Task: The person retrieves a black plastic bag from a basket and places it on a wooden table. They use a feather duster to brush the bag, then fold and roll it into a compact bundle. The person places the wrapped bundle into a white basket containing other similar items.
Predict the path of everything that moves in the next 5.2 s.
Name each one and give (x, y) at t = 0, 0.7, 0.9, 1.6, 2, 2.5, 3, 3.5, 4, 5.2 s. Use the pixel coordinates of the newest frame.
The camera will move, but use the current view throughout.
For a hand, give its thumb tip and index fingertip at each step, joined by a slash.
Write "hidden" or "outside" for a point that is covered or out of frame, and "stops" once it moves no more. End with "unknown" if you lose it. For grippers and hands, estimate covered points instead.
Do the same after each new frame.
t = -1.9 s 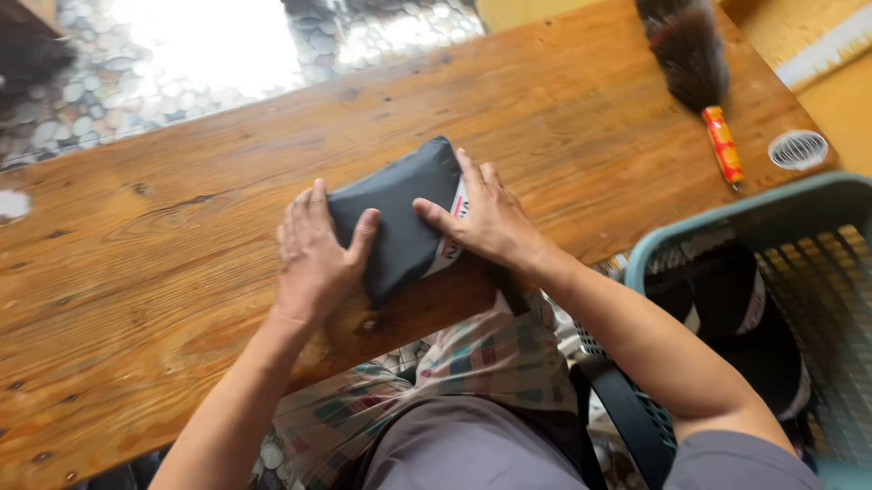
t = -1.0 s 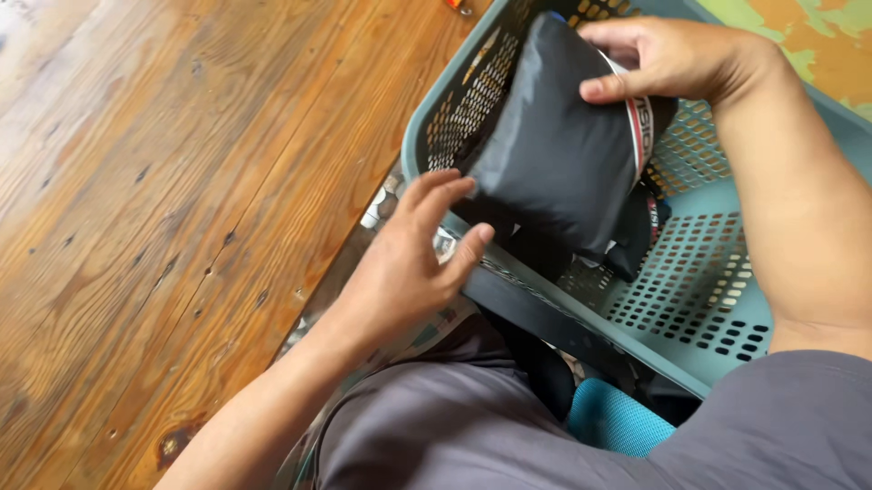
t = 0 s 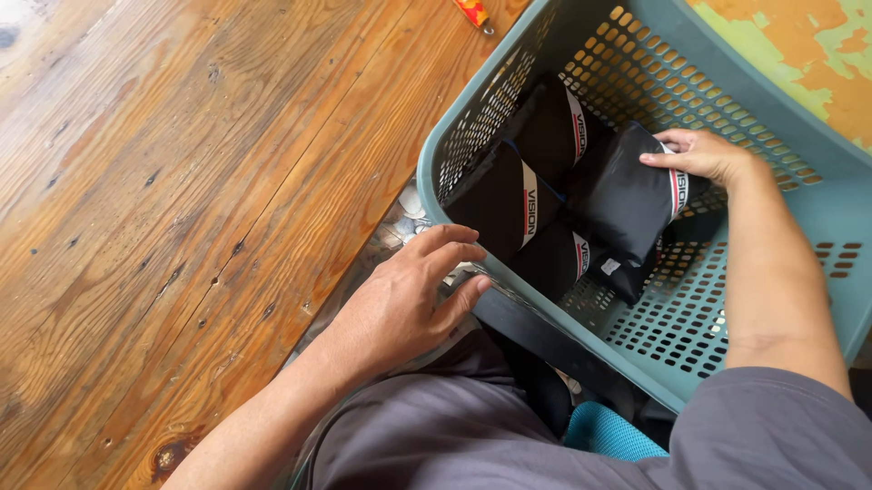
dark grey pouch with VISION label: (635, 191) (537, 227) (537, 227) hidden hidden hidden hidden hidden hidden hidden
left hand: (486, 284)/(483, 263) (339, 337)/(326, 308) (178, 387)/(148, 367) outside outside outside outside outside unknown

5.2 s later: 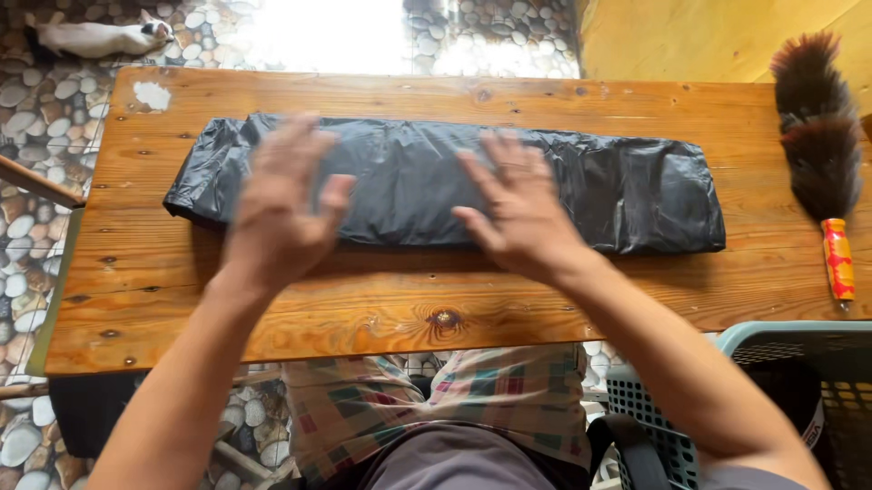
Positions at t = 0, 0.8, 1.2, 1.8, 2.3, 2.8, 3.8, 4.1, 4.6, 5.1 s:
feather duster with orange handle: (823, 163) (823, 163) (813, 161) (258, 246) (596, 218) (472, 185) (778, 131) stops
folded black plastic raincoat: (443, 184) (481, 186) (471, 186) (471, 186) (471, 186) (471, 186) (453, 184) (453, 182) (461, 183) (471, 201)
left hand: (336, 180)/(321, 131) (282, 194)/(249, 149) (261, 185)/(236, 151) (235, 177)/(214, 150) (245, 194)/(235, 168) (246, 193)/(234, 168) (329, 164)/(316, 122) (331, 158)/(315, 112) (325, 135)/(304, 112) (355, 170)/(315, 142)
right hand: (467, 213)/(466, 155) (733, 193)/(761, 177) (795, 229)/(800, 238) (372, 329)/(359, 268) (593, 316)/(601, 281) (530, 275)/(524, 236) (603, 165)/(606, 114) (599, 170)/(601, 121) (609, 162)/(626, 129) (597, 177)/(608, 146)

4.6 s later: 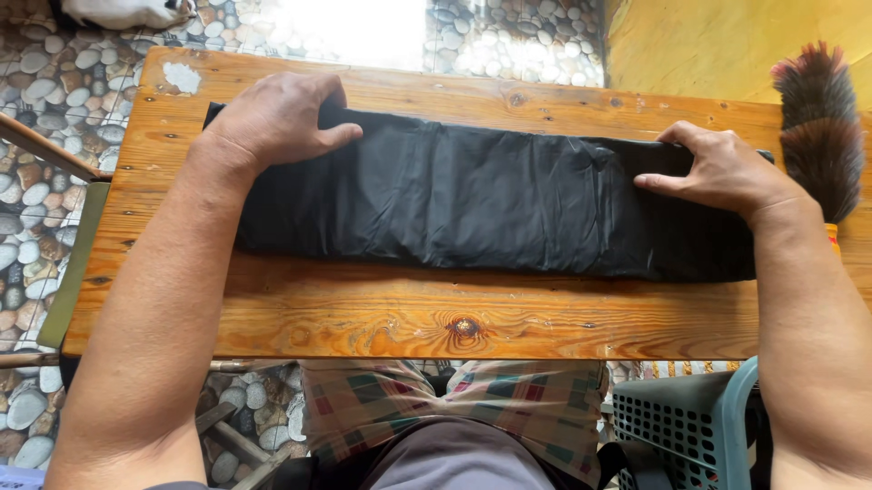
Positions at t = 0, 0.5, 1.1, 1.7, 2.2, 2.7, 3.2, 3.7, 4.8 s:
feather duster with orange handle: (822, 163) (822, 163) (822, 163) (822, 163) (822, 163) (822, 163) (822, 163) (822, 163) (807, 149)
folded black plastic raincoat: (490, 195) (499, 214) (501, 222) (507, 121) (490, 215) (489, 221) (487, 205) (497, 165) (494, 197)
left hand: (354, 134)/(334, 109) (382, 173)/(342, 140) (381, 185)/(333, 167) (358, 112)/(333, 117) (352, 275)/(349, 203) (335, 248)/(331, 223) (306, 79)/(305, 79) (383, 138)/(371, 100) (302, 153)/(280, 116)
right hand: (641, 182)/(660, 148) (625, 195)/(639, 163) (629, 196)/(642, 175) (714, 153)/(736, 146) (645, 284)/(647, 216) (652, 276)/(637, 244) (734, 120)/(746, 102) (554, 166)/(557, 134) (802, 212)/(811, 216)

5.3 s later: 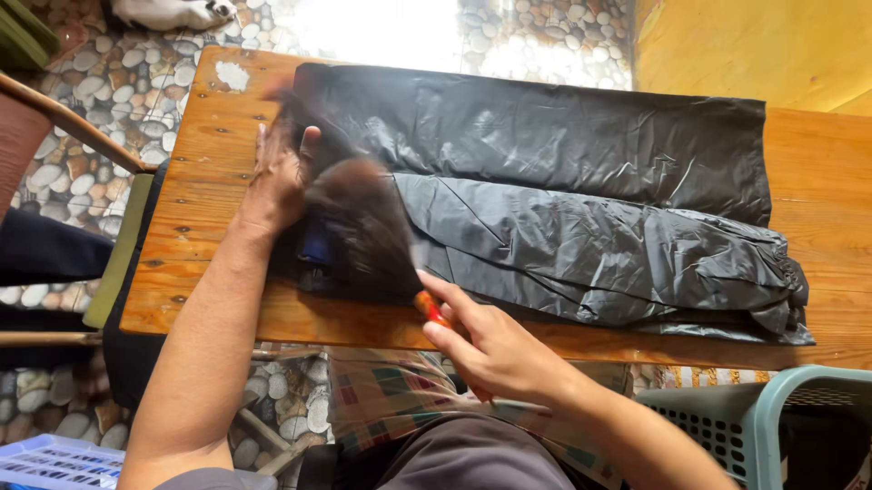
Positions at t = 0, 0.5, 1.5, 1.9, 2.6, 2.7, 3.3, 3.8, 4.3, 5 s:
feather duster with orange handle: (361, 225) (777, 234) outside outside (807, 185) (659, 195) (559, 222) (392, 247) (421, 219) (519, 216)
folded black plastic raincoat: (534, 197) (534, 197) (541, 196) (554, 198) (538, 195) stops
left hand: (314, 137)/(299, 93) (339, 153)/(312, 123) (437, 231)/(458, 209) (465, 252)/(477, 207) (462, 130)/(452, 94) (457, 133)/(453, 116) (438, 156)/(438, 113) (295, 132)/(285, 109) (289, 127)/(264, 93) (342, 173)/(323, 137)
right hand: (437, 329)/(424, 272) (693, 319)/(728, 292) (760, 311)/(786, 280) (781, 323)/(810, 291) (667, 336)/(703, 289) (608, 353)/(629, 294) (551, 346)/(556, 293) (450, 355)/(448, 292) (451, 365)/(455, 301) (558, 330)/(553, 287)

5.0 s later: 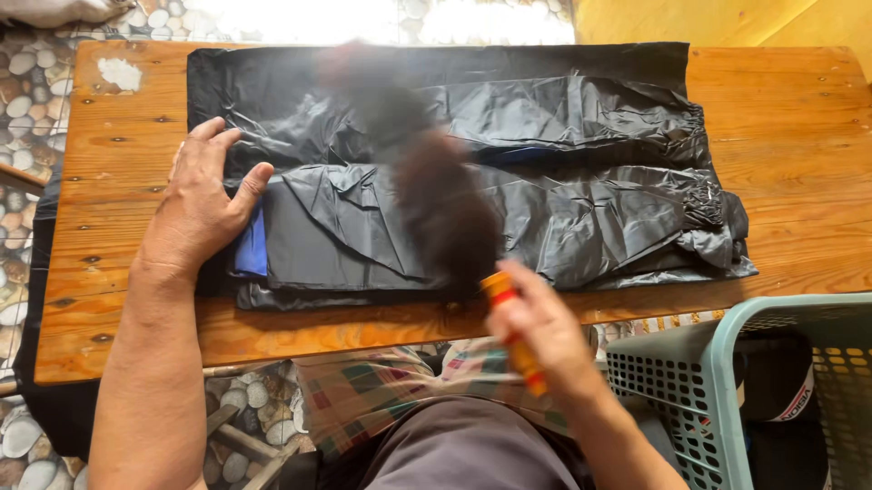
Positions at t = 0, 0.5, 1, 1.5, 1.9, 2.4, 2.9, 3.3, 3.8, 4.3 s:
feather duster with orange handle: (443, 204) (376, 240) (810, 187) (843, 187) (818, 166) (609, 173) (694, 193) (598, 182) (303, 228) (463, 200)
folded black plastic raincoat: (463, 170) (463, 170) (463, 170) (483, 168) (461, 174) stops
left hand: (266, 172)/(238, 133) (270, 172)/(266, 142) (436, 289)/(444, 239) (475, 191)/(460, 210) (432, 58)/(419, 87) (438, 136)/(429, 98) (374, 133)/(343, 88) (286, 120)/(271, 89) (110, 79)/(150, 78) (185, 91)/(185, 89)
right hand: (516, 307)/(508, 263) (477, 341)/(464, 290) (731, 269)/(749, 244) (751, 275)/(767, 250) (701, 279)/(730, 252) (558, 317)/(583, 273) (597, 294)/(620, 272) (529, 305)/(551, 271) (374, 346)/(368, 296) (526, 320)/(523, 274)

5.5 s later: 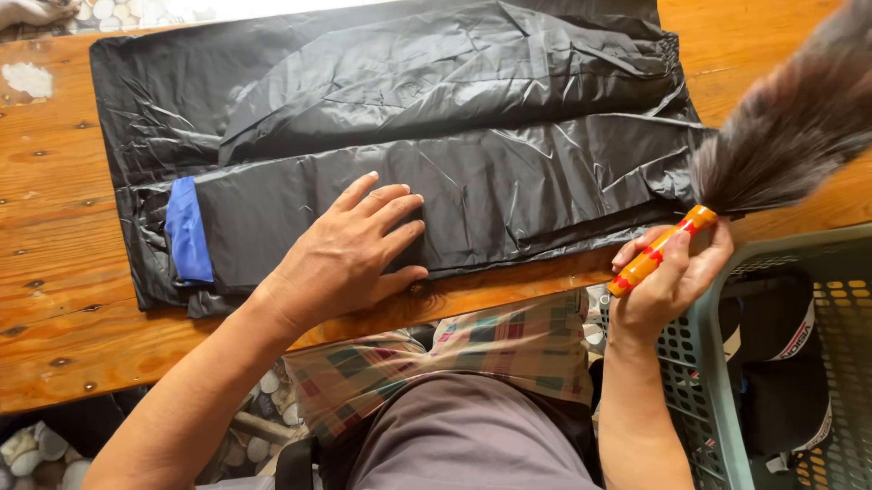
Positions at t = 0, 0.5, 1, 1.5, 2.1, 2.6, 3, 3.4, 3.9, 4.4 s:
feather duster with orange handle: (783, 136) (767, 128) (797, 135) (845, 192) (579, 151) (486, 155) (487, 162) (352, 226) (303, 269) (806, 96)
folded black plastic raincoat: (406, 147) (409, 150) (403, 146) (422, 147) stops
left hand: (427, 273)/(417, 227) (419, 246)/(429, 240) (404, 91)/(406, 94) (394, 5)/(386, 35) (328, 54)/(305, 15) (212, 96)/(182, 53) (202, 98)/(179, 62) (158, 80)/(162, 55) (186, 97)/(174, 65) (220, 94)/(183, 39)
right hand: (685, 233)/(707, 209) (670, 236)/(700, 209) (687, 242)/(707, 218) (714, 268)/(767, 242) (575, 295)/(592, 254) (490, 304)/(503, 252) (527, 288)/(535, 237) (438, 341)/(427, 284) (415, 358)/(399, 301) (696, 217)/(717, 195)

